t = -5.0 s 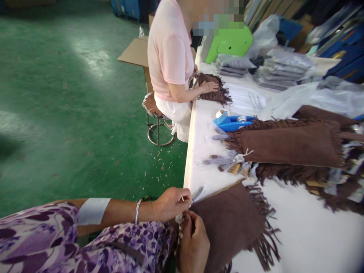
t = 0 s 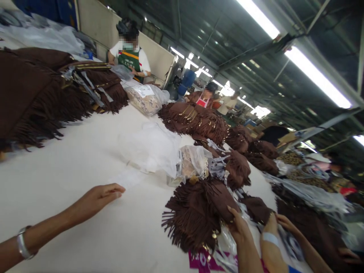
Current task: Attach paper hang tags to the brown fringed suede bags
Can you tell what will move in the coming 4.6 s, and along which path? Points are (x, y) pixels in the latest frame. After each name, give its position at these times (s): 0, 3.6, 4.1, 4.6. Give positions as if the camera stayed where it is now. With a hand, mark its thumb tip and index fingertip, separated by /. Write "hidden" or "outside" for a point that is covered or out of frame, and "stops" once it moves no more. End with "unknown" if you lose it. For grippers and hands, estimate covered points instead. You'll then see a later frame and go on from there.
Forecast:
brown fringed suede bag: (221, 199) (93, 181) stops
paper hang tag with string: hidden (225, 164) (191, 162) (174, 173)
left hand: (123, 194)/(124, 193) (125, 169)/(129, 165) (161, 180)/(172, 179) (137, 204)/(142, 207)
right hand: (226, 207)/(230, 207) (226, 169)/(226, 170) (188, 172)/(187, 172) (172, 184)/(171, 182)

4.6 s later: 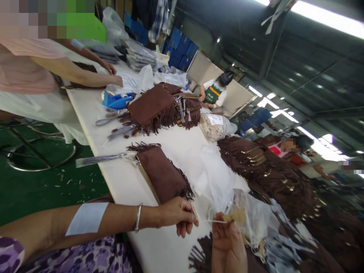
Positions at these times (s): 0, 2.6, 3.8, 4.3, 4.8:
paper hang tag with string: (237, 216) (131, 181) (109, 183) (107, 186) (107, 189)
left hand: (200, 220)/(197, 225) (125, 175)/(124, 176) (102, 182)/(105, 185) (100, 185)/(109, 182) (104, 179)/(110, 183)
right hand: (232, 226)/(228, 223) (131, 174)/(131, 181) (114, 174)/(114, 181) (113, 176)/(114, 181) (109, 179)/(110, 184)

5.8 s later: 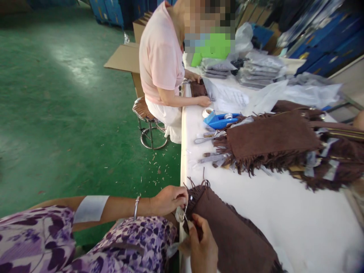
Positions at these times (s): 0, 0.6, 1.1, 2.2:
paper hang tag with string: (185, 224) (187, 222) (187, 223) (188, 241)
left hand: (184, 201)/(187, 206) (192, 199)/(195, 191) (188, 214)/(187, 214) (184, 233)/(195, 228)
right hand: (193, 224)/(193, 217) (195, 214)/(192, 214) (195, 217)/(192, 215) (196, 233)/(196, 228)

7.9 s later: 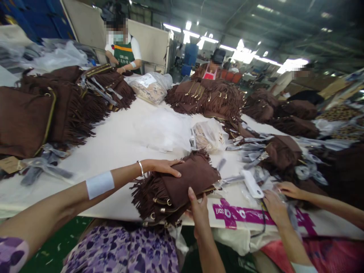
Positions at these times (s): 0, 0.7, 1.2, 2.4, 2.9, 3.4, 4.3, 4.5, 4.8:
stack of brown fringed bags: (179, 186) (130, 191) (114, 168) (111, 157) (122, 166) (111, 172) (106, 163) stops
white translucent plastic bag: (162, 133) (162, 133) (162, 133) (162, 133) (162, 133) (162, 133) (166, 127) (166, 126) (164, 129)
left hand: (179, 176)/(183, 162) (118, 181)/(130, 164) (117, 161)/(119, 145) (102, 179)/(102, 144) (88, 160)/(106, 149) (98, 152)/(103, 141) (102, 155)/(98, 134) stops
right hand: (191, 189)/(202, 189) (132, 199)/(157, 191) (109, 175)/(135, 170) (141, 139)/(149, 137) (129, 190)/(134, 191) unknown

